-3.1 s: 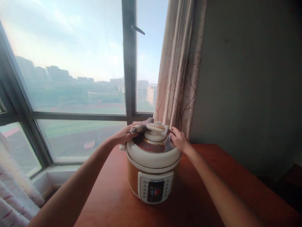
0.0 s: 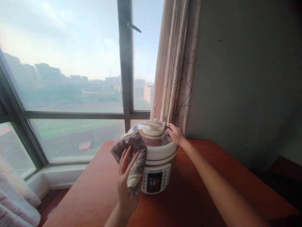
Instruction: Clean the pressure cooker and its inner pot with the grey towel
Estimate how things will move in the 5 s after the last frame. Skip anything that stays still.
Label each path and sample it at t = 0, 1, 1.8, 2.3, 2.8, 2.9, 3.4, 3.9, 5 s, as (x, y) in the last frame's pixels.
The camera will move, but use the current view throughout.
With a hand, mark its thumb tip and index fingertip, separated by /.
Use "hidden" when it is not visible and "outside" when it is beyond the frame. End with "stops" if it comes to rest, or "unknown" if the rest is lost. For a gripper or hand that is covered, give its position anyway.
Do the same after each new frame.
grey towel: (132, 156) (139, 144) (155, 150) (156, 149) (162, 148) (161, 147) (165, 144) (168, 140) (158, 157)
left hand: (145, 174)/(142, 153) (144, 161)/(143, 140) (182, 155)/(180, 140) (130, 142)/(135, 137) (126, 135)/(129, 134) stops
right hand: (168, 129)/(166, 125) (171, 124)/(169, 122) (175, 140)/(172, 135) (159, 145)/(164, 134) (157, 152)/(157, 135) (162, 153)/(158, 137) (159, 147)/(163, 135) (160, 150)/(164, 135) (148, 182)/(145, 160)

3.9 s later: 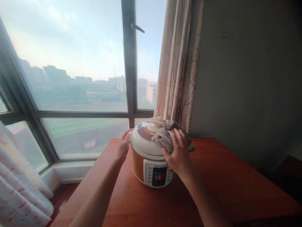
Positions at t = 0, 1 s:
grey towel: (172, 137) (163, 153)
right hand: (164, 147)/(168, 132) (153, 175)/(151, 155)

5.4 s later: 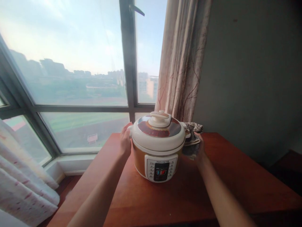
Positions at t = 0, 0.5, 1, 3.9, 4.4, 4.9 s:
grey towel: (192, 137) (193, 154) hidden (184, 147) (178, 162) (178, 149)
right hand: (192, 130)/(186, 131) (198, 150)/(193, 146) unknown

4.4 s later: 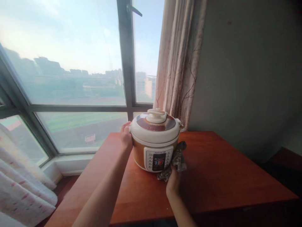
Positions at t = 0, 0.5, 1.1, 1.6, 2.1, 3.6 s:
grey towel: (176, 161) (175, 147) (175, 126) (175, 158) hidden (180, 152)

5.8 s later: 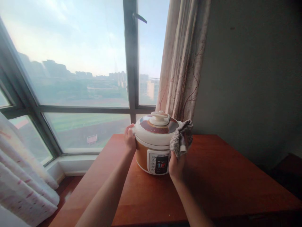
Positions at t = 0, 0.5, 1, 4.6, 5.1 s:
grey towel: (181, 137) (149, 144) (153, 130) (181, 149) (169, 133)
right hand: (173, 145)/(178, 131) (139, 171)/(132, 153) (145, 145)/(142, 129) (178, 151)/(185, 139) (161, 155)/(151, 137)

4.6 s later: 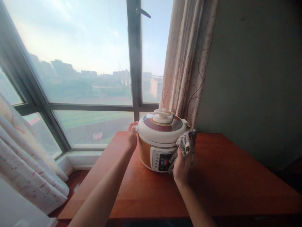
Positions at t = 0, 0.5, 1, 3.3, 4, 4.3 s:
grey towel: (184, 146) (172, 130) (164, 156) (141, 144) (156, 145) (167, 166)
left hand: (134, 127)/(138, 125) (134, 127)/(138, 125) (132, 128)/(132, 124) (152, 149)/(144, 140) (175, 165)/(169, 145) (167, 180)/(178, 178)
right hand: (181, 149)/(189, 137) (164, 152)/(154, 134) (165, 183)/(151, 167) (161, 114)/(162, 109) stops

